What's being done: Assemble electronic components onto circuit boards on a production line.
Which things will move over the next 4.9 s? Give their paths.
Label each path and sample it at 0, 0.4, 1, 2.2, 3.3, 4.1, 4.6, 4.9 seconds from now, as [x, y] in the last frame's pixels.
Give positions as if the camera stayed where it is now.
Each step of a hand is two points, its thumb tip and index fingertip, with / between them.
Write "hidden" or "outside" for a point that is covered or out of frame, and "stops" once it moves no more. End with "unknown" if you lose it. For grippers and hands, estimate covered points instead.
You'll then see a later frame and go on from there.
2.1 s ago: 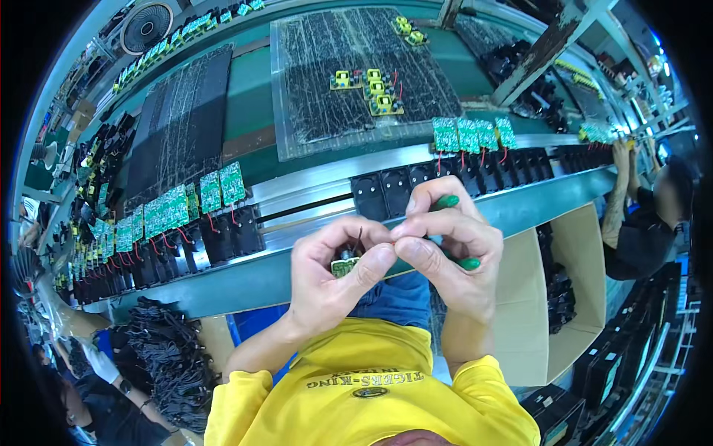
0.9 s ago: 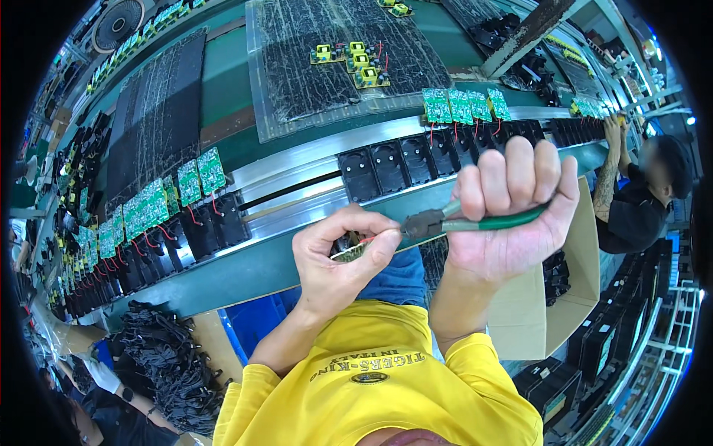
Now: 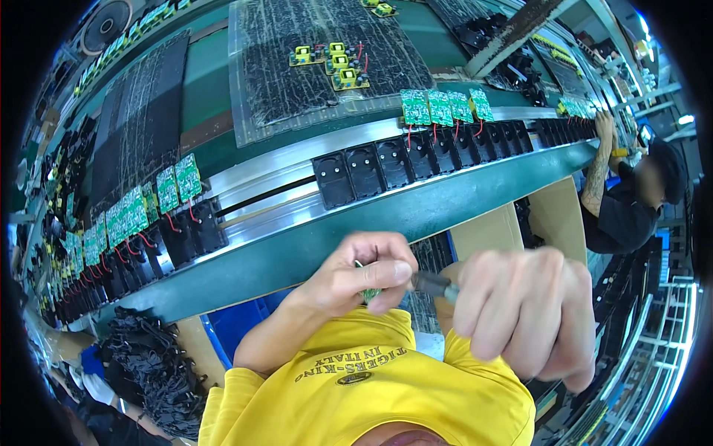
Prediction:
small circuit board with red and black wires: [368, 288] [344, 266] [352, 260] [348, 259] [378, 296] [335, 236] [319, 241] [321, 248]
green-handled cutting pliers: [443, 289] [467, 225] [458, 230] [477, 233] [459, 279] [452, 226] [481, 217] [457, 219]
left hand: [409, 276]/[411, 284] [385, 252]/[379, 243] [393, 252]/[392, 245] [385, 238]/[381, 227] [417, 258]/[418, 271] [379, 227]/[379, 222] [376, 230]/[374, 219] [370, 237]/[366, 221]
right hand: [568, 377]/[536, 366] [555, 192]/[545, 191] [557, 190]/[544, 208] [581, 203]/[563, 212] [596, 346]/[553, 359] [390, 227]/[396, 213] [416, 211]/[416, 197] [425, 214]/[418, 179]

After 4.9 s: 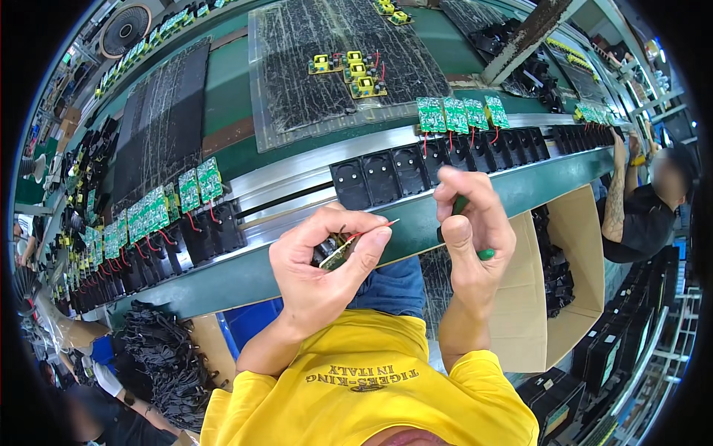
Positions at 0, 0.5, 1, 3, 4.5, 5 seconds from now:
small circuit board with red and black wires: [336, 251] [322, 267] [316, 243] [301, 166] hidden hidden
green-handled cutting pliers: [470, 226] [438, 236] [440, 228] hidden [383, 212] [387, 217]
left hand: [385, 242]/[381, 226] [372, 250]/[367, 235] [365, 247]/[365, 228] [326, 174]/[320, 170] [323, 175]/[312, 169] [326, 177]/[314, 176]
right hand: [438, 220]/[432, 186] [417, 233]/[417, 190] [386, 244]/[390, 223] unknown

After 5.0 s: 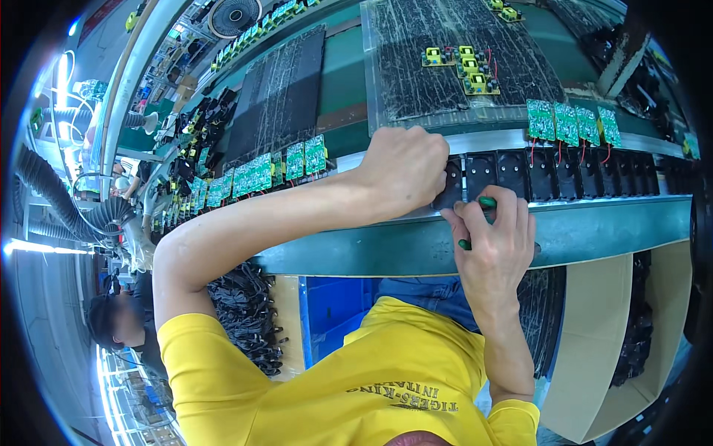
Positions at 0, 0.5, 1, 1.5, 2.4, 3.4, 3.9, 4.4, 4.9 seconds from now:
small circuit board with red and black wires: hidden hidden hidden hidden [206, 374] [266, 433] [252, 355] [327, 202] [296, 163]
green-handled cutting pliers: [479, 221] [479, 218] [481, 220] [483, 221] hidden hidden [396, 109] stops
red-handled cutting pliers: hidden hidden hidden hidden hidden [263, 403] [275, 278] [481, 149] [385, 43]
left hand: [432, 170]/[420, 167] [433, 170]/[425, 169] [435, 171]/[424, 165] [436, 170]/[424, 165] [193, 345]/[196, 336] [267, 423]/[269, 423] [281, 346]/[272, 343] [373, 176]/[367, 160] [336, 132]/[340, 131]

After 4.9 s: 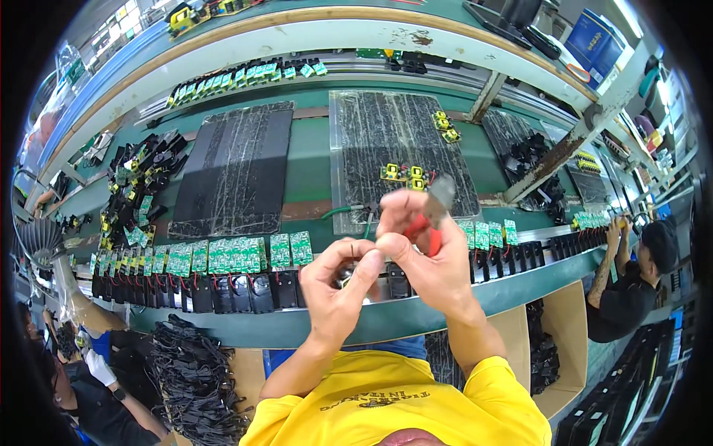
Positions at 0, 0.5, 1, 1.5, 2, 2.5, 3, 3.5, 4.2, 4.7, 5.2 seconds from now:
small circuit board with red and black wires: [346, 274] [373, 278] [356, 272] [368, 283] [355, 277] [354, 278] [357, 277] [358, 279] [365, 281] [377, 410] outside
red-handled cutting pliers: [430, 217] [415, 243] [442, 228] [402, 254] [401, 260] [402, 261] [404, 261] [407, 263] [420, 254] [265, 395] [249, 439]
left hand: [376, 256]/[377, 256] [373, 241]/[378, 238] [386, 258]/[384, 252] [372, 249]/[371, 241] [386, 259]/[382, 252] [386, 261]/[385, 255] [388, 262]/[386, 252] [389, 263]/[388, 254] [394, 266]/[393, 257] [398, 408]/[400, 402] outside
right hand: [384, 241]/[393, 209] [397, 252]/[393, 227] [395, 253]/[398, 221] [391, 262]/[387, 231] [387, 272]/[381, 236] [386, 276]/[380, 244] [388, 279]/[379, 245] [389, 281]/[381, 249] [398, 277]/[391, 243] [293, 403]/[256, 388] outside

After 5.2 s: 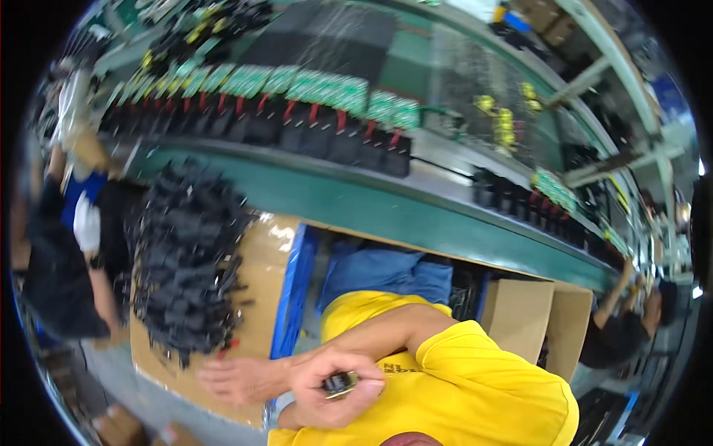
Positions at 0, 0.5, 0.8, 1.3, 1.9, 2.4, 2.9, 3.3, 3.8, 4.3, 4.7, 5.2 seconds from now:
small circuit board with red and black wires: [340, 385] [384, 284] [405, 196] [468, 153] [468, 158] [467, 159] [464, 161] [464, 159] [462, 158] [466, 164] stops
green-handled cutting pliers: [442, 118] [442, 118] [428, 136] [596, 211] [488, 229] [489, 231] [488, 232] [488, 231] [488, 231] [488, 231] [555, 208] [506, 181]
red-handled cutting pliers: [225, 351] [222, 371] [222, 371] hidden hidden hidden hidden hidden hidden hidden hidden hidden
left hand: [379, 389]/[373, 378] [401, 253]/[402, 251] [430, 189]/[428, 194] [480, 165]/[471, 163] [473, 170]/[467, 168] [474, 172]/[466, 168] [466, 168]/[461, 166] [466, 168]/[461, 166] [465, 168]/[460, 164] [467, 171]/[463, 168] [465, 174]/[472, 178] [460, 170]/[472, 178]
right hand: [227, 392]/[216, 385] [462, 138]/[430, 96] [435, 147]/[409, 111] [604, 181]/[594, 175] [476, 221]/[481, 210] [476, 220]/[481, 212] [475, 221]/[480, 213] [474, 221]/[480, 213] [475, 221]/[480, 213] [476, 221]/[481, 212] [539, 196]/[535, 181] [537, 158]/[522, 151]

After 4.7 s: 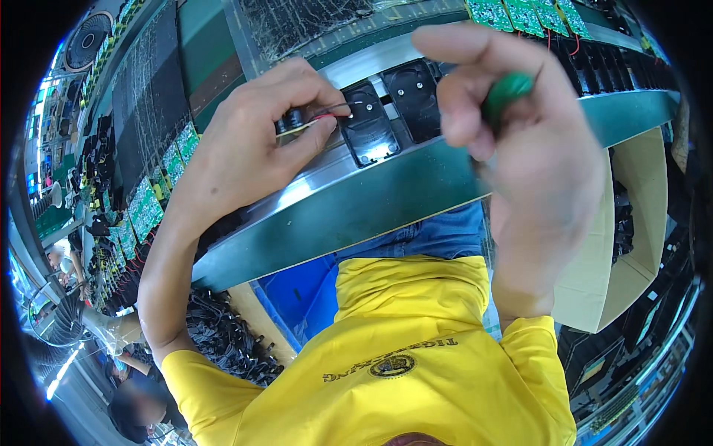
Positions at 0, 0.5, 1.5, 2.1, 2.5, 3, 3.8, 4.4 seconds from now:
small circuit board with red and black wires: [293, 124] [300, 122] [315, 117] [329, 115] [339, 118] hidden hidden [220, 124]
green-handled cutting pliers: [504, 100] [386, 71] [433, 150] [433, 149] [428, 148] [410, 63] [434, 148] hidden
black plastic housing: [369, 124] [369, 124] [369, 124] [369, 124] [369, 124] [369, 124] [363, 125] [255, 189]
left hand: [313, 123]/[328, 118] [307, 119]/[332, 113] [344, 108]/[341, 106] [351, 102]/[347, 100] [355, 104]/[351, 107] [357, 113]/[351, 110] [352, 109]/[348, 92] [247, 183]/[258, 147]
right hand: [411, 118]/[387, 72] outside [401, 154]/[400, 141] [399, 155]/[399, 144] [396, 154]/[386, 124] outside [409, 159]/[390, 141] [599, 74]/[620, 52]

